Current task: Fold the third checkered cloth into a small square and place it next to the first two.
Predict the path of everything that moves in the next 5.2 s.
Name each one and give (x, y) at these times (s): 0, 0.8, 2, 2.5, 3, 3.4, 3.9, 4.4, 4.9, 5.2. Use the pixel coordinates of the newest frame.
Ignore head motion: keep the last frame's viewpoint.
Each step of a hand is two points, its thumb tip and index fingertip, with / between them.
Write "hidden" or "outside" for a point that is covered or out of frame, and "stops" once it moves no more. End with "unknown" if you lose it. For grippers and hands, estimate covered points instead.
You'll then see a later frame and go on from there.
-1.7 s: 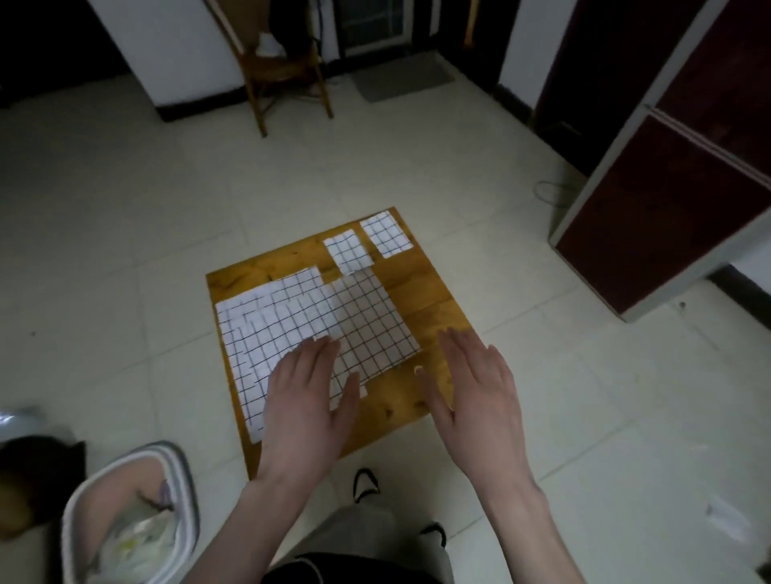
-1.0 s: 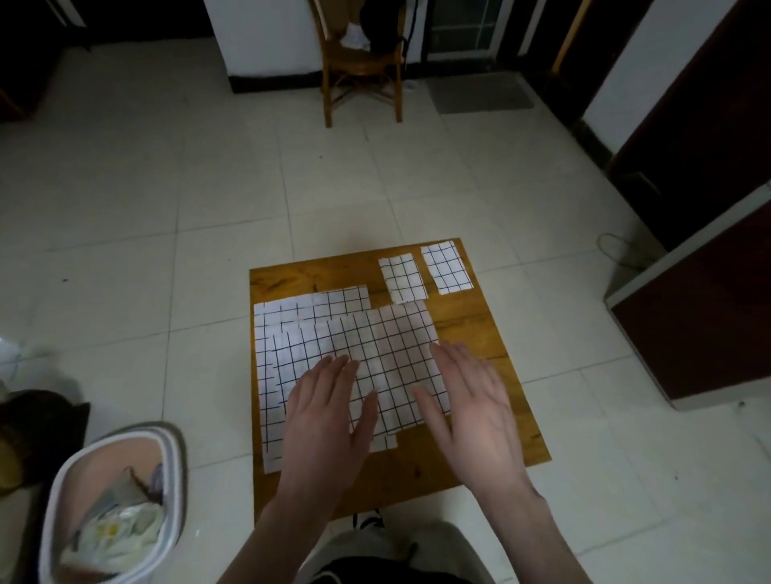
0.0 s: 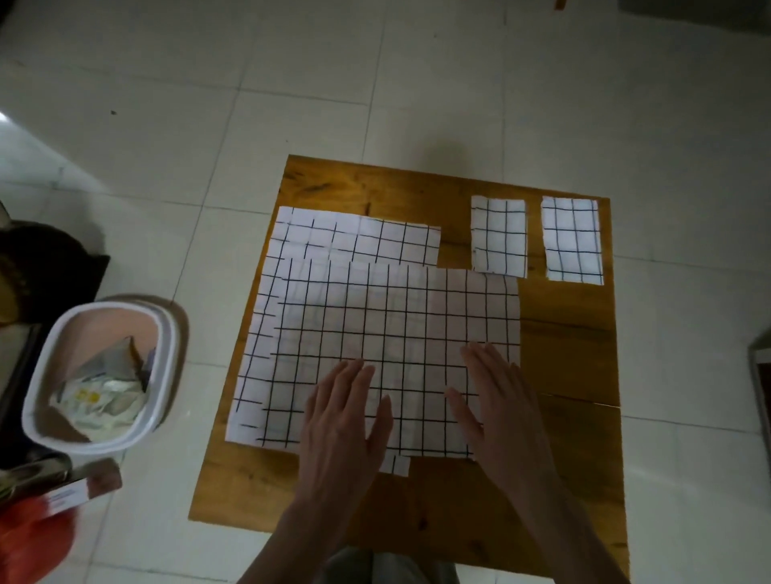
white checkered cloth: (393, 356) (394, 367) (394, 409) (398, 423) (389, 420) (416, 389) (419, 401) (424, 421) (412, 426) (411, 425)
left hand: (387, 401)/(369, 370) (400, 426)/(384, 389) (369, 430)/(366, 388) (363, 431)/(366, 414) (345, 404)/(343, 398) (329, 363)/(333, 349) (321, 450)/(331, 430) (327, 483)/(334, 467) (326, 489)/(327, 479) (337, 505)/(338, 463)
right hand: (452, 388)/(466, 345) (424, 418)/(440, 385) (428, 431)/(441, 400) (427, 412)/(431, 407) (447, 413)/(448, 401) (513, 381)/(513, 366) (502, 480)/(487, 454) (488, 510)/(480, 486) (460, 482)/(463, 447) (454, 476)/(459, 438)

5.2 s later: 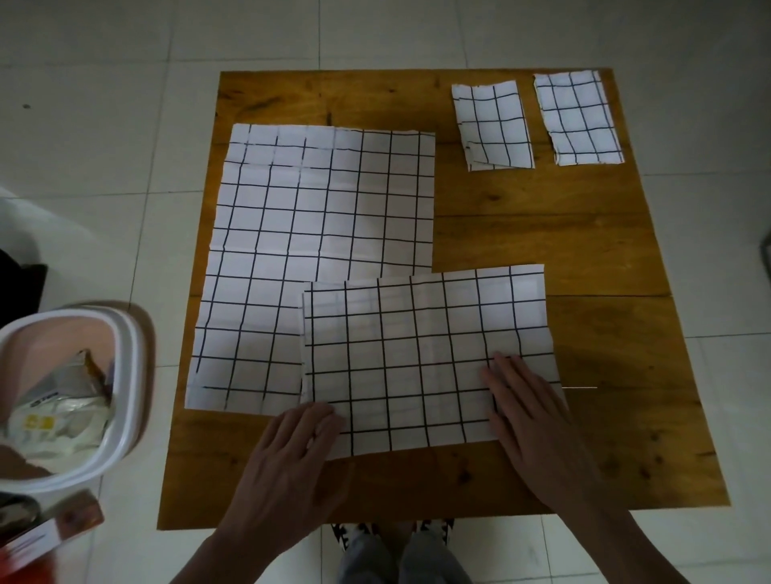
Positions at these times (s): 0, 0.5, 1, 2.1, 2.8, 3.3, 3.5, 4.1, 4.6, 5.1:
white checkered cloth: (429, 359) (423, 361) (425, 362) (421, 362) (420, 366) (422, 366) (431, 363) (464, 362) (418, 355) (401, 369)
left hand: (352, 473)/(345, 421) (358, 460)/(353, 409) (411, 433)/(396, 376) (402, 447)/(348, 374) (417, 471)/(424, 400) (412, 475)/(423, 401) (434, 456)/(432, 398) (473, 438)/(467, 400) (364, 416)/(351, 379) (343, 420)/(339, 383)
right hand: (493, 410)/(491, 364) (481, 413)/(485, 365) (414, 427)/(417, 372) (479, 401)/(507, 350) (513, 397)/(565, 387) (526, 395)/(553, 382) (541, 395)/(545, 399) (556, 391)/(556, 421) (393, 419)/(396, 372) (361, 452)/(361, 402)

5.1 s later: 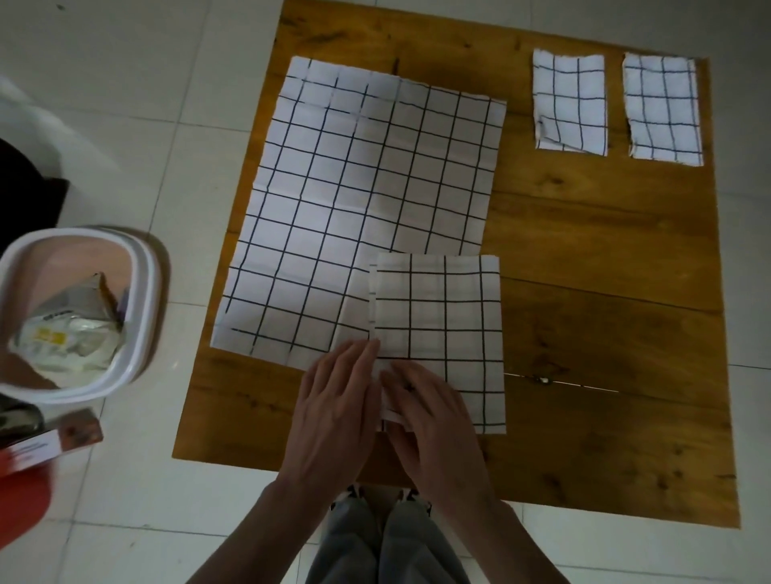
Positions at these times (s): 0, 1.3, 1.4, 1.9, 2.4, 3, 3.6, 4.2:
white checkered cloth: (437, 342) (467, 327) (462, 326) (456, 329) (452, 322) (446, 324) (445, 324) (452, 323)
left hand: (374, 382)/(371, 345) (434, 405)/(418, 354) (427, 403)/(412, 355) (414, 392)/(398, 344) (433, 427)/(416, 371) (418, 437)/(399, 369) (397, 433)/(378, 367) (436, 417)/(430, 368)
right hand: (384, 417)/(389, 368) (480, 399)/(489, 364) (483, 396)/(491, 356) (488, 402)/(499, 363) (424, 433)/(437, 375) (470, 434)/(487, 372) (500, 423)/(519, 371) (526, 374)/(553, 359)

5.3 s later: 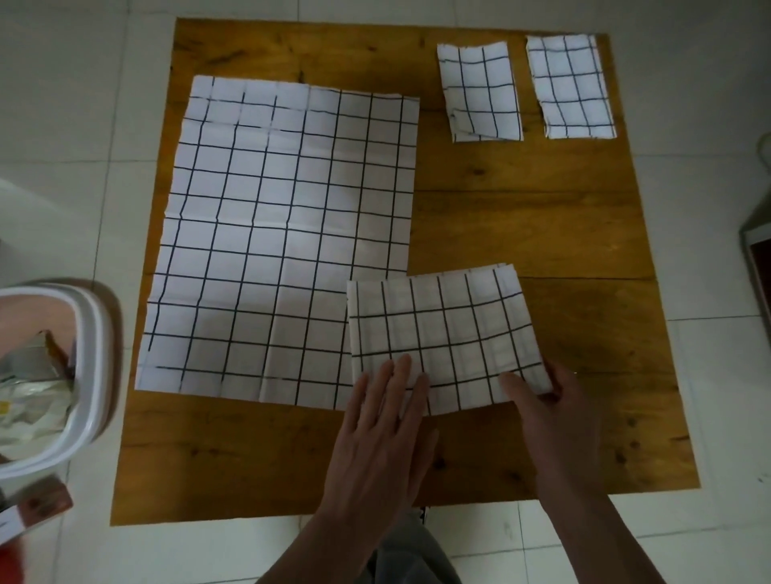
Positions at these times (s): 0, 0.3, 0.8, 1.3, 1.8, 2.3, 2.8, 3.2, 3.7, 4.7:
white checkered cloth: (443, 343) (459, 348) (426, 342) (411, 355) (410, 355) (409, 362) (456, 336) (451, 332) stops
left hand: (432, 425)/(416, 374) (458, 408)/(443, 361) (432, 400)/(414, 348) (380, 381)/(366, 346) (392, 391)/(385, 352) (414, 433)/(412, 390) (414, 423)/(405, 375) (416, 421)/(401, 365) stops
right hand: (502, 373)/(517, 356) (518, 375)/(526, 369) (462, 394)/(467, 349) (407, 419)/(411, 363) (407, 412)/(401, 371) (450, 383)/(433, 351) (445, 394)/(464, 359) (428, 417)/(440, 366) (424, 425)/(434, 378) (479, 414)/(495, 369)

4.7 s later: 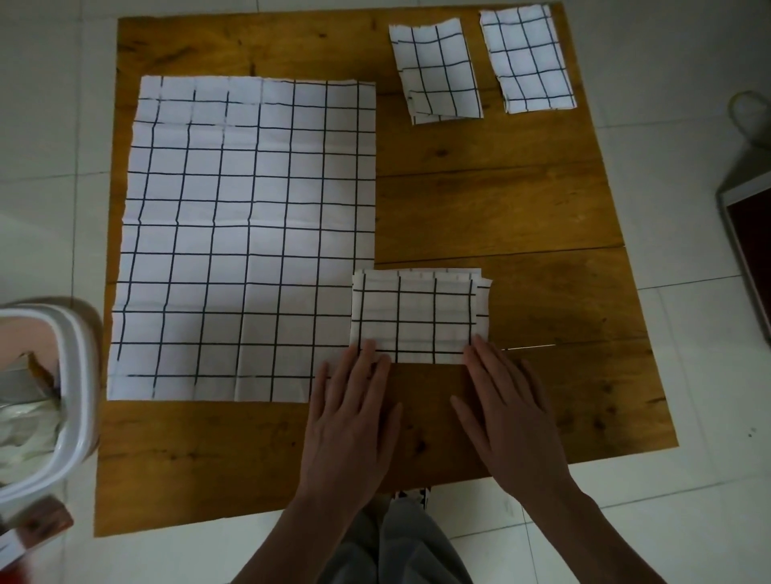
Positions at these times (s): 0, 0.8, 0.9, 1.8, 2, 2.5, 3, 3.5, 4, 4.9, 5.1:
white checkered cloth: (420, 317) (415, 312) (415, 312) (421, 346) (459, 349) hidden hidden hidden hidden hidden hidden
left hand: (395, 403)/(380, 356) (383, 342)/(369, 308) (384, 343)/(369, 309) (350, 329)/(364, 340) (339, 317)/(373, 367) unknown
right hand: (455, 394)/(470, 349) (415, 297)/(422, 258) (415, 297)/(426, 267) (445, 329)/(443, 298) (497, 322)/(500, 273) unknown

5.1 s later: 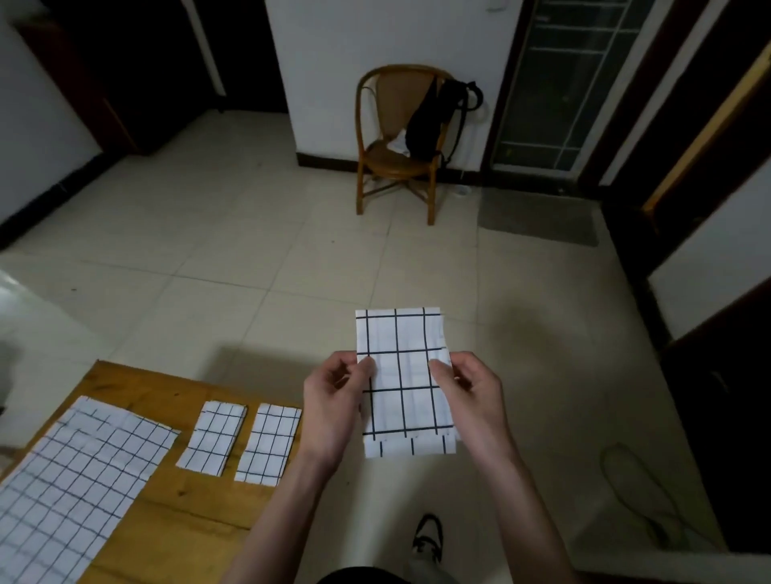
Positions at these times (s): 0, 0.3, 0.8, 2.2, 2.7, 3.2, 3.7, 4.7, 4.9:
white checkered cloth: (404, 380) (408, 320) (361, 236) (137, 183) (83, 228) (31, 303) (50, 355) (153, 416) (159, 421)
left hand: (368, 363)/(369, 376) (372, 309)/(377, 318) (330, 234)/(336, 238) (113, 196)/(121, 196) (68, 248)/(74, 246) (46, 321)/(31, 326) (76, 365)/(59, 376) (174, 423)/(170, 432) (176, 423)/(179, 435)
right hand: (432, 365)/(433, 375) (434, 300)/(433, 306) (377, 216)/(380, 221) (129, 165)/(133, 168) (61, 215)/(66, 215) (3, 294)/(2, 295) (27, 349)/(24, 351) (139, 415)/(133, 416) (142, 419)/(139, 424)

